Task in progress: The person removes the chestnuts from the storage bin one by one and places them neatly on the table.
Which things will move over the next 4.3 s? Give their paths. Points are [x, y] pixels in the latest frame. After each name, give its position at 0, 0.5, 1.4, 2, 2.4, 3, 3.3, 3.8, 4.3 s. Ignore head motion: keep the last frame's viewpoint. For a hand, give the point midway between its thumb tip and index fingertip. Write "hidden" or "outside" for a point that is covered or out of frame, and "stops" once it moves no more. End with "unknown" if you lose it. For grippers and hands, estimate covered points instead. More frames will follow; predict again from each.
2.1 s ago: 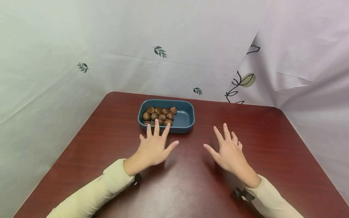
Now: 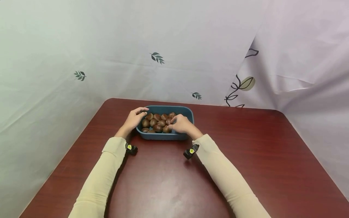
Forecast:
brown chestnut: [167, 130] [166, 130] [166, 129] [174, 120] [185, 117] [200, 117] [200, 121] [200, 124] [201, 124]
right hand: [166, 126] [162, 130] [162, 129] [171, 121] [184, 116] [199, 116] [200, 121] stops

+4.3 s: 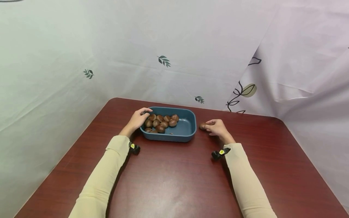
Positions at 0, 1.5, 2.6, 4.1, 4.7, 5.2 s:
brown chestnut: [172, 134] hidden hidden [185, 121] [201, 119] [213, 122]
right hand: [203, 126] [165, 127] [162, 133] [181, 118] [201, 117] [211, 121]

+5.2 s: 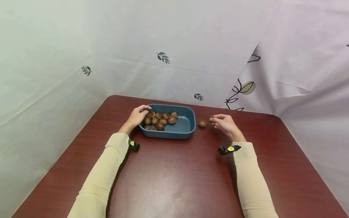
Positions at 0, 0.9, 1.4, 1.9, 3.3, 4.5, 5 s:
right hand: [210, 119] [212, 124] [212, 124] [207, 117] [160, 125] [156, 127] [156, 126]

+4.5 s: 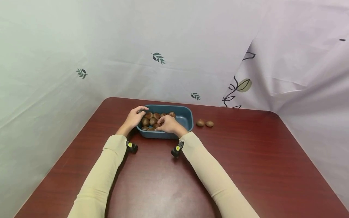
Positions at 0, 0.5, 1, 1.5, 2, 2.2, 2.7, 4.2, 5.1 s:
brown chestnut: [157, 127] [158, 126] [159, 122] [164, 119] [169, 118] [172, 117] [183, 116] [213, 119] [218, 123]
right hand: [153, 128] [153, 127] [154, 124] [160, 120] [166, 118] [170, 117] [182, 115] [213, 117] [219, 121]

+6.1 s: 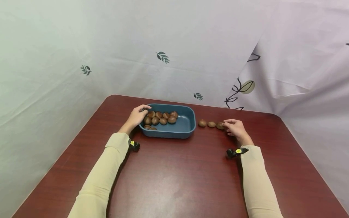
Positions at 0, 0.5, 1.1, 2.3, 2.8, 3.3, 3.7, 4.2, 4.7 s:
right hand: [222, 123] [225, 120] [208, 115] [160, 124] [155, 125] [151, 126] [149, 127] stops

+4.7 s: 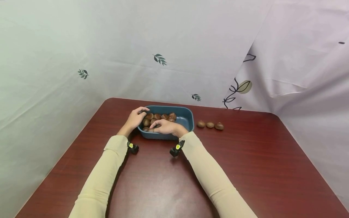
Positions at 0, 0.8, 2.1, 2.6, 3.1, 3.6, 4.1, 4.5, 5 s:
brown chestnut: [151, 130] [150, 130] [150, 128] [160, 124] [175, 125] [190, 125] [200, 128] [203, 135] [201, 136]
right hand: [146, 131] [145, 130] [143, 129] [155, 124] [171, 124] [187, 125] [201, 129] [203, 135] [200, 135]

